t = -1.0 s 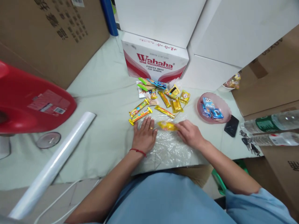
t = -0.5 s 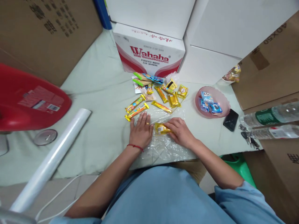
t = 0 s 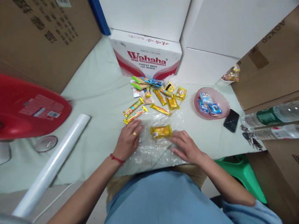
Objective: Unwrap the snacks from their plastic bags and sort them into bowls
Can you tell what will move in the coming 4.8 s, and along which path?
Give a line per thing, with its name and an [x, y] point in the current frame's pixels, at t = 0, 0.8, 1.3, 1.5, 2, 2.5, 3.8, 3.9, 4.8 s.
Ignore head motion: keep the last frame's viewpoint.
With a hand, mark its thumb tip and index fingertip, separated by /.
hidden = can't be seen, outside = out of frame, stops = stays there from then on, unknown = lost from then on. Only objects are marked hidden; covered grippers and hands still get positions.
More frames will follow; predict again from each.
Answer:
clear plastic wrap sheet: [158, 142] [157, 139] [160, 130] [159, 130] [160, 130] [162, 130] [165, 129] stops
left hand: [137, 135]/[146, 127] [138, 155]/[144, 141] [134, 137]/[139, 134] [141, 142]/[143, 135] [144, 128]/[141, 134] [140, 126]/[138, 127] [156, 132]/[161, 128] [157, 130]/[162, 126] [146, 126]/[141, 124]
right hand: [171, 151]/[168, 140] [174, 131]/[175, 132] [176, 128]/[175, 128] [176, 127]/[174, 127] [178, 123]/[176, 122] [157, 116]/[155, 118] [156, 109]/[158, 114] [155, 108]/[158, 113] [158, 141]/[151, 133]

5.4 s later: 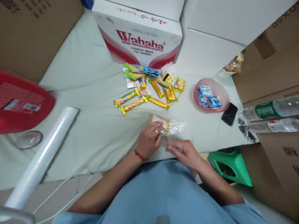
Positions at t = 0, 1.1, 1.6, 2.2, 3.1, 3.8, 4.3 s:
golden yellow snack packet: [160, 124] [154, 121] [167, 119] [204, 103] hidden [205, 103] [205, 103]
clear plastic wrap sheet: [168, 126] [154, 121] [167, 119] [204, 103] hidden [205, 103] [205, 103]
clear plastic wrap sheet: [170, 70] [170, 70] [170, 70] [170, 70] [173, 69] [158, 109] [151, 110]
left hand: [159, 133]/[165, 129] [147, 148]/[154, 144] [134, 147]/[138, 145] [134, 147]/[138, 144] [128, 151]/[135, 146] [155, 108]/[154, 109] [146, 104]/[147, 109]
right hand: [170, 144]/[164, 146] [144, 127]/[149, 123] [172, 119]/[168, 118] [208, 101]/[207, 101] [181, 72]/[179, 72] [164, 112]/[166, 114] [174, 84]/[174, 79]

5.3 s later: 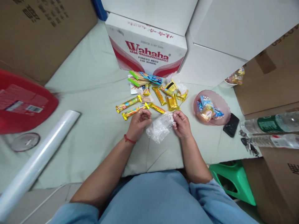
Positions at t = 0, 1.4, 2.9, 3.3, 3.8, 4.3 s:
clear plastic wrap sheet: [160, 127] [157, 120] [154, 119] [163, 122] [167, 122] [167, 123]
left hand: [151, 120]/[149, 118] [143, 109]/[139, 112] [140, 109]/[139, 110] [142, 108]/[139, 110] [145, 108]/[143, 112] [143, 112]/[142, 110]
right hand: [173, 114]/[174, 116] [181, 109]/[174, 114] [173, 118]/[173, 117] [189, 118]/[190, 118] [195, 121]/[196, 121] [201, 124]/[201, 122]

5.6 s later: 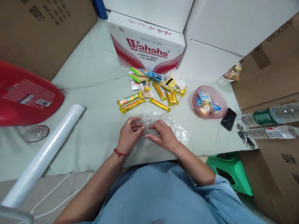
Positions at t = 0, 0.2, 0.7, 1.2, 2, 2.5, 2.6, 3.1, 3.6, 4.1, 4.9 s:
clear plastic wrap sheet: [166, 126] [162, 125] [149, 124] [157, 127] [155, 118] [156, 122] [156, 121] [161, 127] [157, 126] [161, 123] [157, 130]
left hand: [147, 127]/[140, 120] [144, 126]/[139, 121] [125, 120]/[122, 114] [149, 120]/[147, 127] [134, 122]/[129, 124] [132, 130]/[127, 123] [135, 130]/[132, 122] [138, 126]/[140, 119] [145, 123]/[146, 118] [147, 115]/[147, 117] [142, 114]/[137, 112]
right hand: [146, 136]/[148, 129] [148, 129]/[148, 130] [175, 110]/[177, 112] [176, 109]/[176, 111] [179, 125]/[180, 126] [180, 127]/[181, 129] [179, 129]/[180, 125] [191, 120]/[183, 115] [166, 121]/[162, 120] [171, 133]/[168, 134] [148, 155]/[144, 146]

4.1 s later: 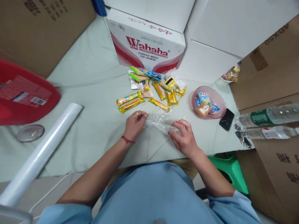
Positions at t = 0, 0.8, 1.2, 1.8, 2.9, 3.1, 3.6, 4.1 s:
clear plastic wrap sheet: [162, 123] [157, 130] [156, 131] [157, 133] [154, 135] [154, 138] stops
pale pink snack packet: [147, 94] [147, 94] [147, 94] [147, 94] [147, 94] [147, 94] [145, 86] [156, 129]
left hand: [146, 115]/[147, 117] [142, 113]/[136, 112] [126, 123]/[126, 121] [141, 139]/[144, 128] [141, 133]/[143, 122] [141, 133]/[143, 121] unknown
right hand: [171, 133]/[168, 134] [148, 155]/[143, 146] [155, 160]/[150, 147] [164, 174]/[156, 159] [156, 152]/[150, 146] [158, 123]/[154, 122] [146, 88]/[147, 86] [162, 126]/[159, 122]

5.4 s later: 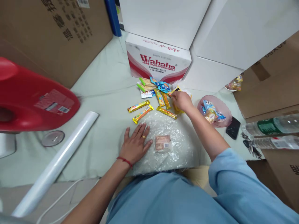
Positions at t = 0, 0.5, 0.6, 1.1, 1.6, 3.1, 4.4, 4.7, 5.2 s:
yellow packet with black stripe: [177, 91] [182, 92] [186, 94] [176, 139] [168, 141] [172, 94] stops
light blue snack packet: [155, 82] [155, 82] [155, 82] [155, 82] [155, 82] [165, 141] [162, 140] [165, 140] [166, 142]
right hand: [174, 97]/[171, 98] [186, 95]/[186, 93] [189, 95]/[191, 94] [180, 136]/[181, 136] [172, 139]/[172, 139] [165, 135]/[162, 137] [164, 149]/[160, 136] [167, 152]/[164, 138] [180, 168]/[176, 165]

